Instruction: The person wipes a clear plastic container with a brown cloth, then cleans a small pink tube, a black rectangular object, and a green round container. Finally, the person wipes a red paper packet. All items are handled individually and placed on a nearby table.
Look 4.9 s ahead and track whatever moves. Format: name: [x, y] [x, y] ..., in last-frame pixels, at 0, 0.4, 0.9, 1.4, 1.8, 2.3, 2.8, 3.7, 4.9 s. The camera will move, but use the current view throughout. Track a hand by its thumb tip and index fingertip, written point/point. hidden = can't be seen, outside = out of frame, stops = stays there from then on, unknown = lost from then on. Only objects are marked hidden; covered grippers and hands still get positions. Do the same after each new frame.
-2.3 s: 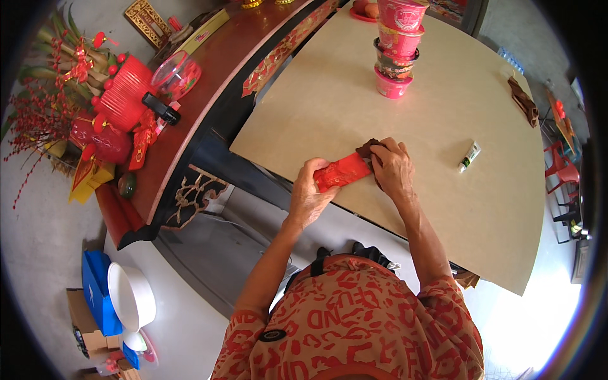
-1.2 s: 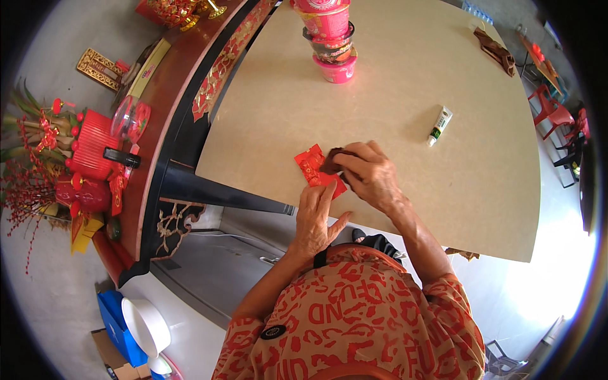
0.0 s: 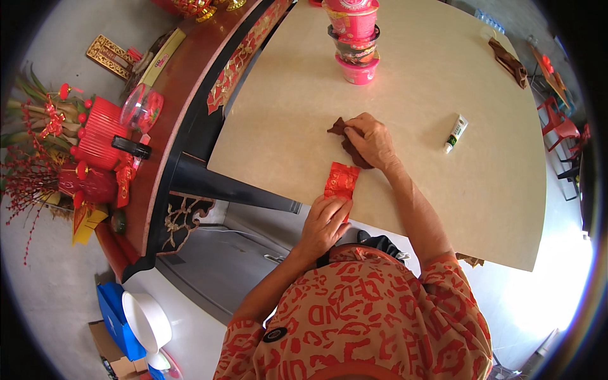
red paper packet: [339, 189] [324, 178] [325, 193] [326, 183] [331, 180] [328, 180] [327, 180] [325, 197] [332, 179]
brown cloth: [351, 144] [377, 136] [324, 167] [334, 158] [360, 175] [335, 177] [325, 172] [321, 179] [354, 154]
left hand: [351, 223]/[350, 202] [311, 183]/[311, 183] [316, 181]/[315, 181] stops
right hand: [348, 131]/[345, 127] [376, 118]/[368, 117] [329, 173]/[327, 167] [339, 164]/[338, 153] [359, 183]/[359, 173] [339, 197]/[340, 192] [332, 189]/[329, 178] [322, 182]/[317, 173] [359, 155]/[350, 146]

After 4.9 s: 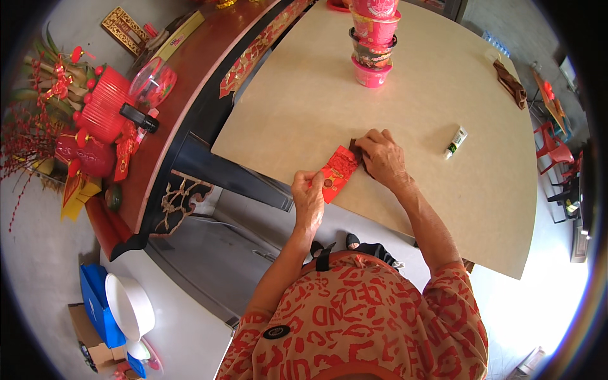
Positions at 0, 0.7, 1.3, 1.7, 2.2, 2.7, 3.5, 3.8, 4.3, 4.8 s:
red paper packet: [335, 174] [340, 169] [348, 168] [349, 168] [344, 185] [352, 168] [353, 170] [365, 178] [346, 162] [365, 146]
brown cloth: [359, 152] [337, 159] [348, 162] [356, 178] [345, 161] [375, 152] [382, 165] [377, 156] [383, 183] [380, 164]
left hand: [322, 173]/[318, 175] [328, 165]/[328, 168] [333, 166]/[332, 169] [334, 167]/[332, 169] [333, 169]/[331, 173] [336, 168]/[336, 172] [339, 169]/[339, 171] [348, 164]/[359, 158] [331, 149]/[340, 138] [358, 142]/[357, 126]
right hand: [363, 153]/[356, 144] [340, 172]/[339, 162] [349, 178]/[347, 167] [361, 188]/[360, 179] [344, 166]/[342, 159] [373, 142]/[368, 135] [377, 161]/[372, 152] [377, 163]/[374, 152] [383, 177]/[378, 169] [381, 173]/[377, 159]

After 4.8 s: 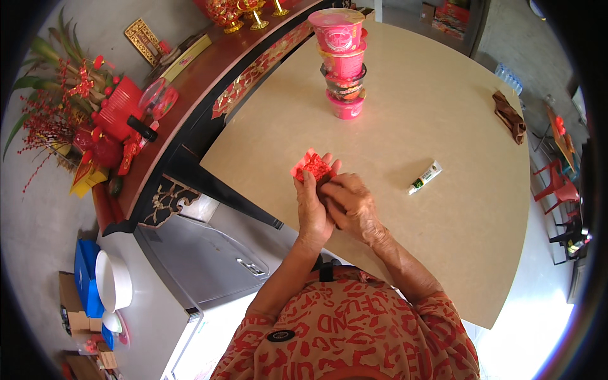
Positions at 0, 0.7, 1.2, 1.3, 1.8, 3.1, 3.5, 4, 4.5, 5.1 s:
red paper packet: [314, 175] [319, 170] [312, 173] [313, 173] [315, 179] [318, 189] [292, 175] [233, 188] [112, 200] [111, 196]
brown cloth: [329, 193] [335, 206] [312, 188] [313, 187] [316, 194] [318, 177] [320, 187] [264, 208] [230, 212] [247, 205]
left hand: [303, 171]/[313, 156] [304, 159]/[317, 151] [291, 169]/[321, 164] [292, 171]/[322, 165] [295, 175]/[324, 172] [296, 174]/[324, 164] [295, 176]/[305, 167] [234, 190]/[240, 181] [128, 199]/[119, 197] [119, 192]/[118, 188]
right hand: [329, 202]/[325, 188] [333, 193]/[330, 184] [313, 196]/[311, 186] [315, 192]/[314, 182] [314, 199]/[313, 189] [325, 190]/[315, 175] [319, 185]/[318, 170] [248, 197]/[246, 190] [221, 206]/[222, 207] [238, 197]/[240, 197]

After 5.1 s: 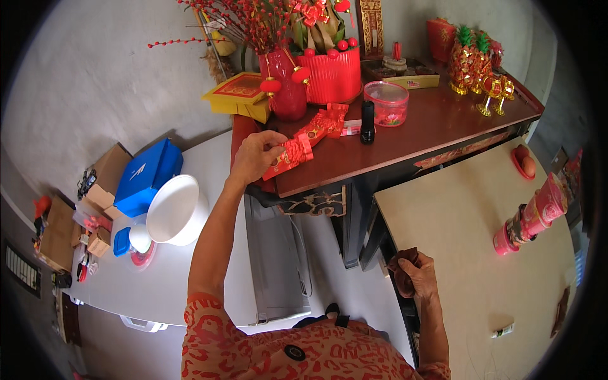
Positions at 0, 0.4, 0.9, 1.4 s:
brown cloth: [404, 272] [407, 271] [406, 270] [454, 252]
red paper packet: [316, 128] [317, 129] [308, 113] [411, 239]
left hand: [284, 152]/[284, 145] [306, 136]/[294, 130] [300, 120]/[292, 117] [405, 245]/[400, 245]
right hand: [401, 260]/[401, 260] [408, 258]/[404, 260] [406, 259]/[405, 261] [459, 245]/[458, 235]

